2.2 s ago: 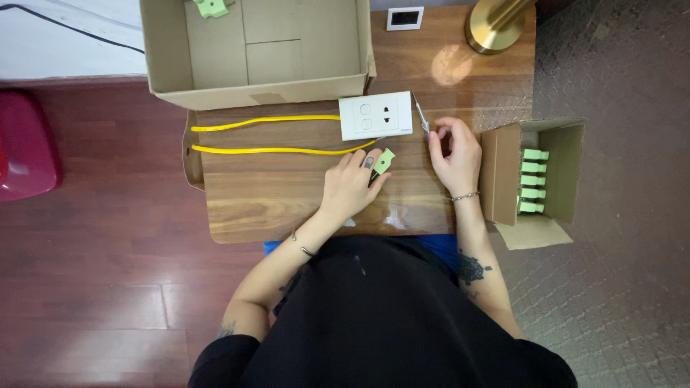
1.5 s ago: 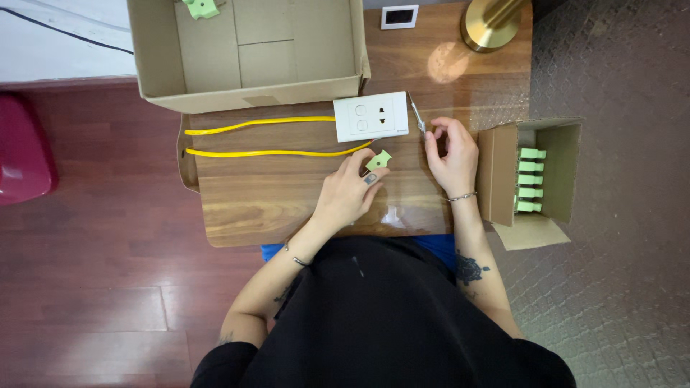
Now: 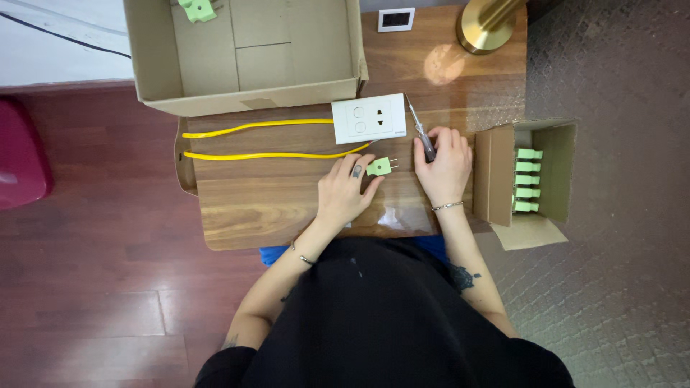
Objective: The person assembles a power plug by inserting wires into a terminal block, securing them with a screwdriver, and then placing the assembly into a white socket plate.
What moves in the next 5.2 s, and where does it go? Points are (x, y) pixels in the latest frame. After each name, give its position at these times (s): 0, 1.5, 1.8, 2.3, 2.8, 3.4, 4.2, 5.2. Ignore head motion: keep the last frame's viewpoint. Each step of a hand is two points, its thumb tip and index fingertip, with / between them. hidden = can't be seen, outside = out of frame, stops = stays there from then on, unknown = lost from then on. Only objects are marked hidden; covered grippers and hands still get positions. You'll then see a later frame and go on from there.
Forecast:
clear-handled screwdriver: (420, 130) (399, 159) (395, 159) (393, 162) (388, 172) (392, 163) (389, 166) (383, 162)
right hand: (417, 143)/(431, 137) (395, 157)/(397, 148) (385, 162)/(394, 147) (382, 164)/(386, 158) (392, 166)/(372, 160) (385, 167)/(385, 160) (382, 170)/(387, 160) (390, 164)/(372, 151)

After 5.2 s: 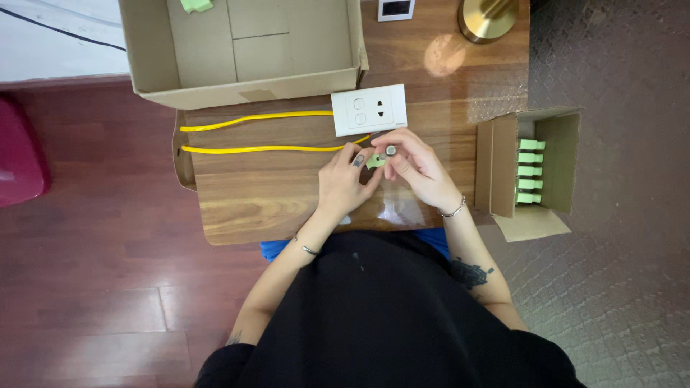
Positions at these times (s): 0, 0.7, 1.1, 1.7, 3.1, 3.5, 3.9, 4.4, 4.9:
clear-handled screwdriver: (386, 153) (386, 157) (389, 160) (389, 151) (390, 160) (389, 156) (391, 159) (389, 157) (411, 154)
right hand: (393, 155)/(374, 142) (388, 163)/(381, 155) (376, 176)/(379, 146) (401, 148)/(376, 141) (376, 171)/(383, 156) (390, 159)/(381, 147) (381, 163)/(382, 153) (384, 162)/(380, 151) (413, 155)/(409, 144)

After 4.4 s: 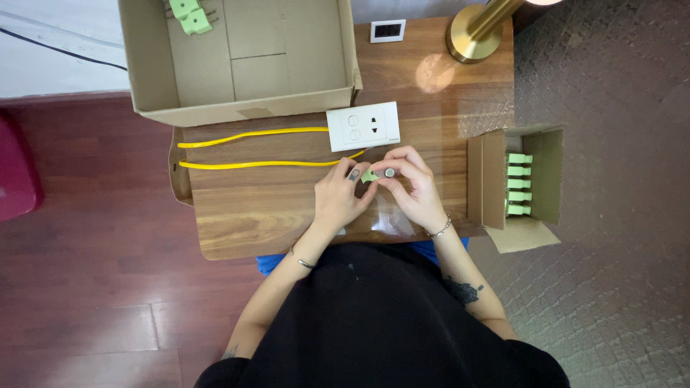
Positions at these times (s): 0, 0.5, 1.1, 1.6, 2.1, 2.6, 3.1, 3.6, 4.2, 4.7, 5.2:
clear-handled screwdriver: (383, 172) (403, 169) (432, 130) (427, 123) stops
green plug cover: (370, 175) (373, 172) (373, 172) (374, 172) (373, 172) (373, 173) (373, 172) (370, 184) (371, 184) (384, 164) (380, 167)
metal plug prong: hidden (384, 164) (385, 163) (385, 163) (385, 164) (384, 162) (385, 163) (386, 181) stops
metal plug prong: hidden (387, 170) (388, 170) (389, 170) (388, 170) (388, 168) (388, 169) (386, 187) stops
left hand: (373, 183)/(368, 168) (374, 183)/(368, 168) (375, 182)/(368, 167) (375, 181)/(369, 167) (375, 182)/(367, 166) (373, 183)/(366, 167) (373, 184)/(368, 167) (368, 196)/(368, 178) stops
right hand: (378, 177)/(373, 167) (406, 170)/(401, 160) (433, 145)/(437, 145) (429, 145)/(428, 141) (407, 162)/(402, 157) (400, 163)/(397, 156) (404, 161)/(399, 156) (390, 178)/(390, 169) (377, 191)/(378, 178) (390, 173)/(393, 157) (390, 170)/(387, 165)

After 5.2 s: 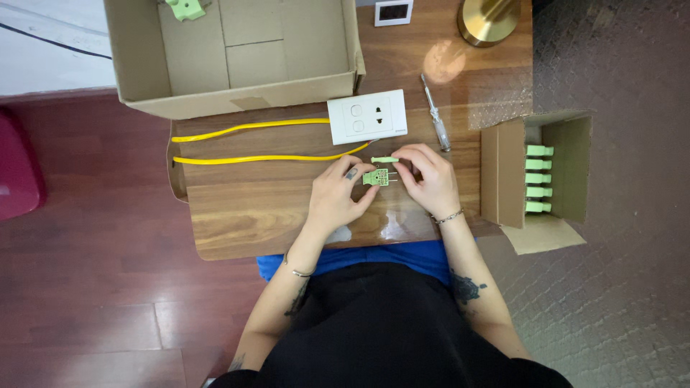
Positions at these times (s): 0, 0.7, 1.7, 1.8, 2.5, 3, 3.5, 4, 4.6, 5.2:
right hand: (396, 163)/(392, 157) (395, 164)/(385, 159) (401, 160)/(397, 155) (401, 161)/(395, 155) (392, 176)/(391, 173) (393, 173)/(392, 174) (400, 167)/(402, 168) (400, 166)/(401, 167) (389, 183)/(391, 179) (390, 182)/(390, 180)

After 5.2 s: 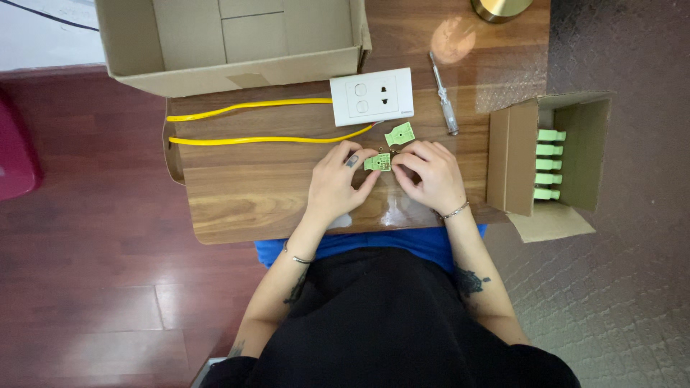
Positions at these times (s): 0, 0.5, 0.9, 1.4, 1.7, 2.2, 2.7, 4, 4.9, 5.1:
yellow cable: (272, 139) (272, 139) (272, 139) (272, 139) (272, 139) (272, 140) (272, 142) (269, 160) stops
metal plug prong: (392, 164) (400, 150) (399, 155) hidden hidden hidden hidden hidden hidden hidden
left hand: (376, 172)/(376, 156) (376, 172)/(375, 155) (376, 173)/(375, 155) (376, 174)/(375, 157) (373, 174)/(376, 153) (357, 150)/(369, 135) (356, 144)/(364, 133) (356, 166)/(360, 162) stops
right hand: (395, 166)/(394, 164) (407, 151)/(407, 152) (407, 152)/(406, 150) (385, 176)/(386, 156) (385, 172)/(386, 154) stops

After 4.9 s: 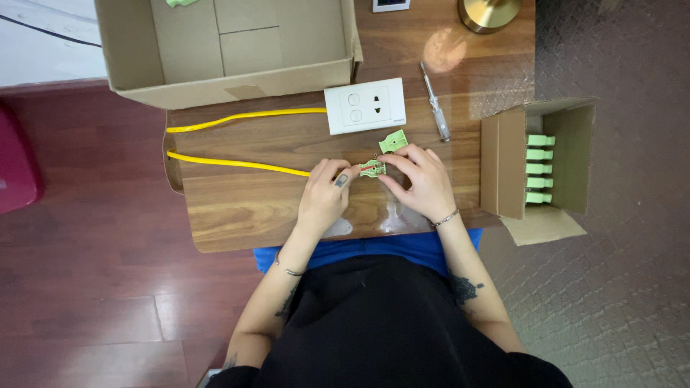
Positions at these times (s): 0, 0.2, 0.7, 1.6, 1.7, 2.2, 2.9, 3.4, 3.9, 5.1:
right hand: (380, 175)/(380, 159) (380, 176)/(380, 160) (381, 175)/(380, 159) (386, 173)/(385, 161) (396, 167)/(393, 162) (392, 163)/(392, 161) (391, 163)/(391, 161) (400, 160)/(399, 159) (397, 161)/(399, 161) (393, 169)/(385, 171)

